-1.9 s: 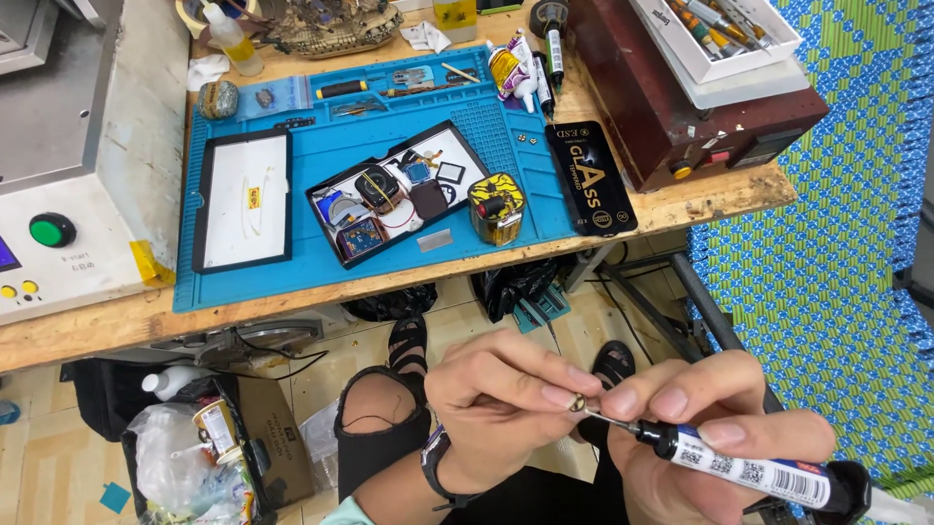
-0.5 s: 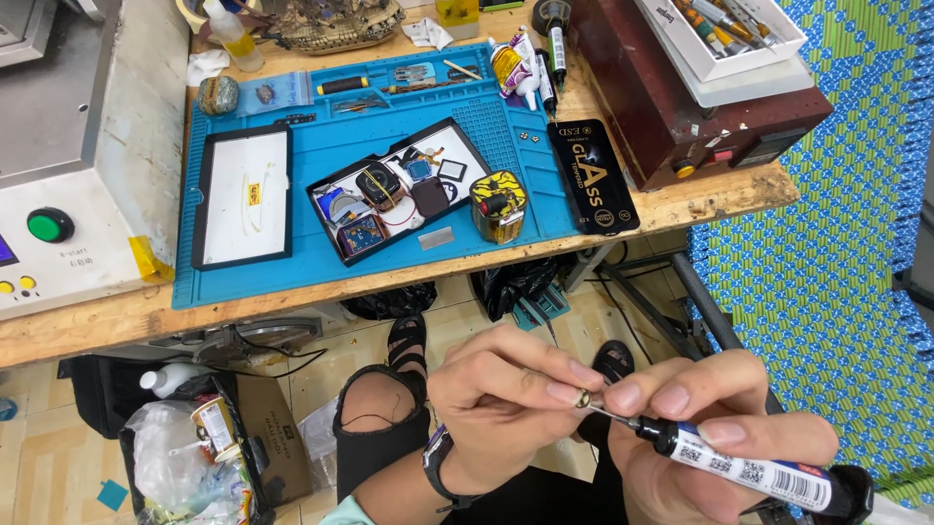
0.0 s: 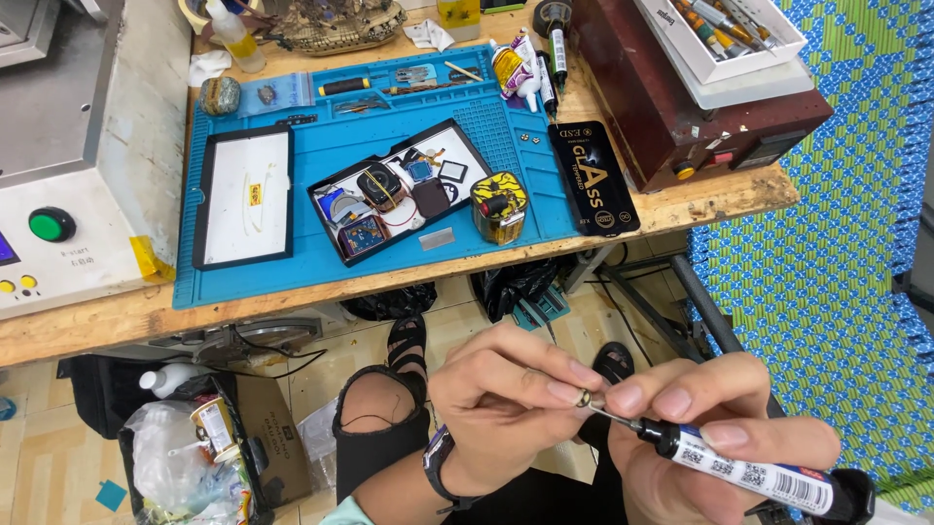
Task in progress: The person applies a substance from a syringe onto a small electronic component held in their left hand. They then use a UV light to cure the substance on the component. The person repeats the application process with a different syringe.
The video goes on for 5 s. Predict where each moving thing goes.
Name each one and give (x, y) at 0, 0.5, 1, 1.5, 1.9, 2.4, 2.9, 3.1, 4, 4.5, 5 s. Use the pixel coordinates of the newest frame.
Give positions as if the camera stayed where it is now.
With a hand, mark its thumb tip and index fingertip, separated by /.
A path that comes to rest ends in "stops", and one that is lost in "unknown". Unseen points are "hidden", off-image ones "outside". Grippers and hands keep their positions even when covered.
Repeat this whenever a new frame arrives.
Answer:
blue and white labeled syringe: (750, 474) (745, 470) (744, 475) (741, 477) (740, 478) (741, 475) (744, 475) (744, 477) (756, 414) (755, 442) (727, 460)
tiny metallic electronic component: (584, 398) (582, 394) (582, 394) (580, 393) (579, 394) (580, 391) (581, 391) (581, 393) (565, 369) (572, 388) (562, 383)
left hand: (595, 410)/(567, 396) (593, 403)/(566, 391) (592, 404)/(565, 392) (590, 405)/(562, 388) (590, 406)/(563, 389) (589, 404)/(562, 388) (590, 404)/(563, 388) (590, 404)/(564, 388) (583, 380)/(552, 372) (589, 400)/(554, 396) (581, 389)/(549, 393)
right hand: (733, 491)/(730, 447) (736, 457)/(725, 442) (721, 486)/(726, 445) (716, 492)/(722, 442) (711, 499)/(720, 444) (714, 497)/(723, 443) (715, 500)/(724, 442) (716, 489)/(724, 443) (719, 440)/(907, 432) (699, 441)/(830, 453) (702, 470)/(695, 416)

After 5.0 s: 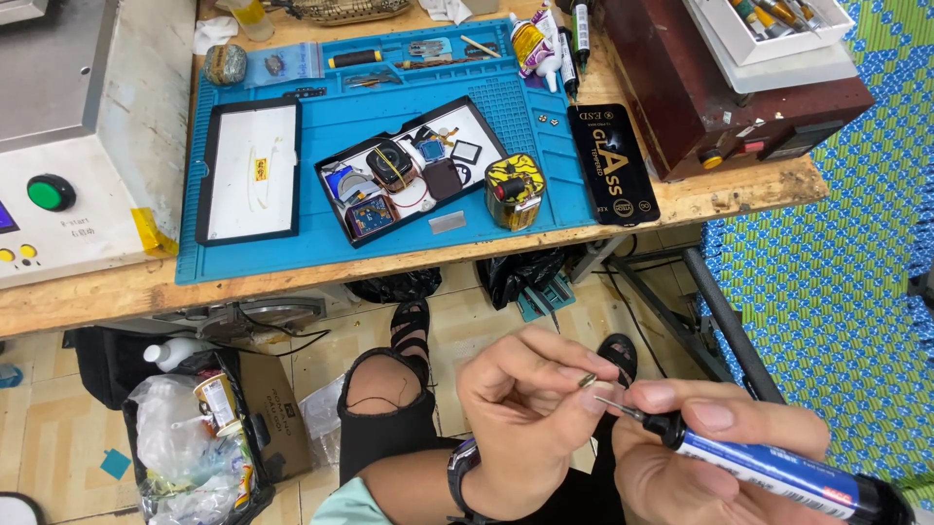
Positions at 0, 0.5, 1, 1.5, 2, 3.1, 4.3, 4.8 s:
right hand: (740, 480)/(729, 420) (719, 471)/(767, 449) (728, 479)/(750, 433) (739, 478)/(732, 425) (718, 470)/(756, 444) (770, 471)/(732, 424) (724, 452)/(718, 416) (745, 479)/(730, 425)

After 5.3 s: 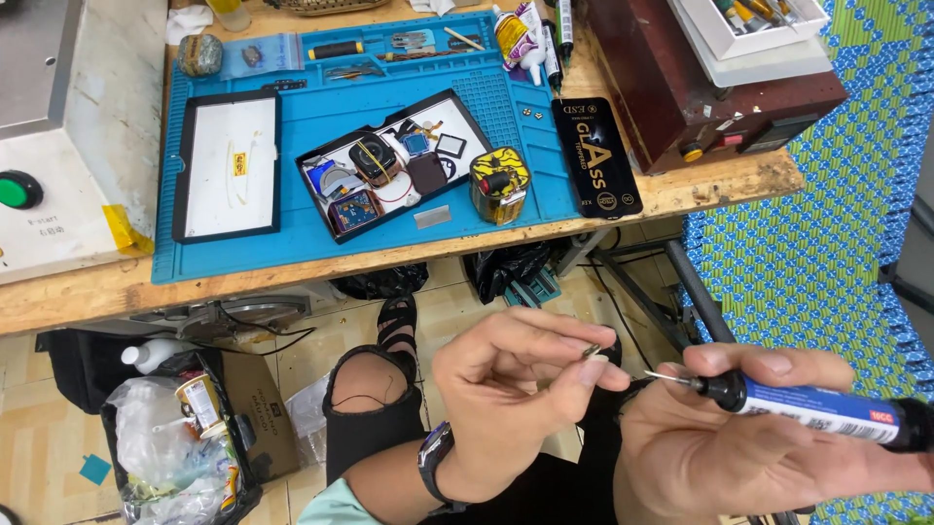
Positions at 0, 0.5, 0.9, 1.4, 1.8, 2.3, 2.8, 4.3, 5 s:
blue and white labeled syringe: (814, 410) (780, 432) (756, 443) (750, 453) (747, 451) (746, 452) (746, 456) (756, 451) (753, 449)
tiny metallic electronic component: (591, 351) (590, 350) (578, 362) (577, 366) (577, 368) (576, 370) stops
left hand: (599, 366)/(578, 359) (600, 360)/(575, 355) (593, 364)/(556, 372) (590, 368)/(555, 378) (591, 371)/(558, 380) stops
right hand: (794, 432)/outside (697, 444)/(810, 458) (727, 438)/(770, 431) (711, 434)/(729, 405) (718, 445)/(756, 437) (721, 460)/(779, 451) (721, 462)/(799, 486) (751, 464)/(743, 422) (725, 445)/(762, 441)

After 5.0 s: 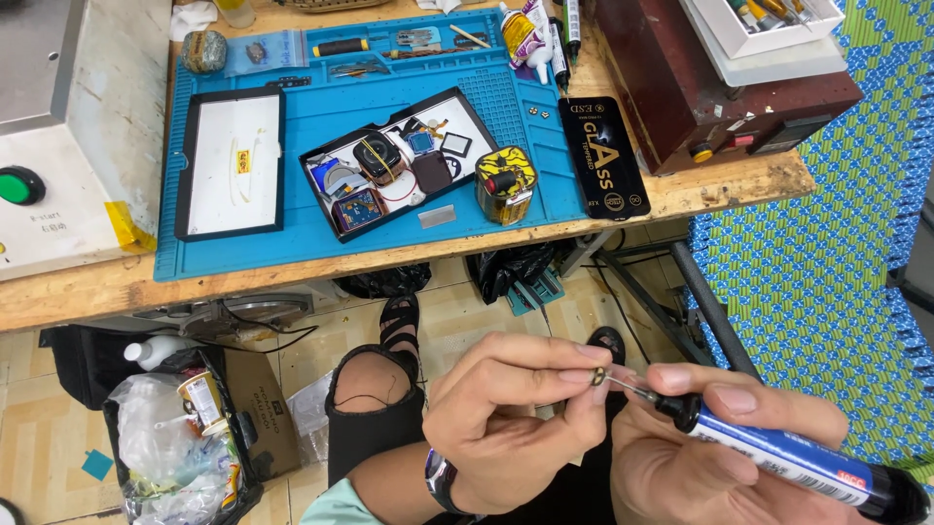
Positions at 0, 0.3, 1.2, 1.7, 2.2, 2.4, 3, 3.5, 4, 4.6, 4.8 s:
right hand: (750, 449)/(787, 446) (749, 454)/(788, 449) (752, 456)/(799, 444) (755, 463)/(781, 441) (749, 471)/(772, 437) (743, 461)/(740, 414) (743, 460)/(737, 411) (737, 466)/(744, 417) (738, 466)/(743, 418) (737, 466)/(744, 419) (749, 475)/(735, 416)

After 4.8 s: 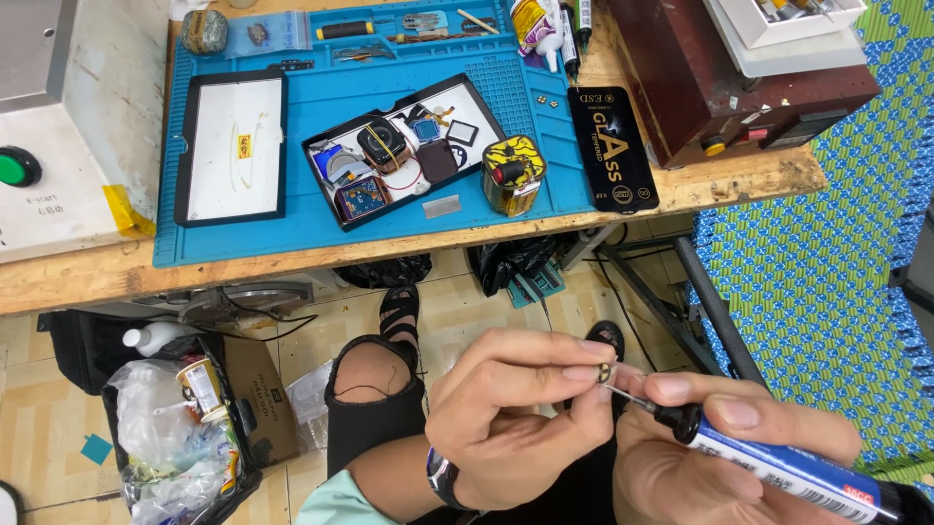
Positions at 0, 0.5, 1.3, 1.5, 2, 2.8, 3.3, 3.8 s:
right hand: (761, 475)/(744, 414) (832, 513)/(753, 414) (827, 513)/(752, 413) (797, 494)/(751, 412) (804, 501)/(743, 414) (834, 512)/(745, 415) (843, 514)/(746, 411) (842, 511)/(745, 415)

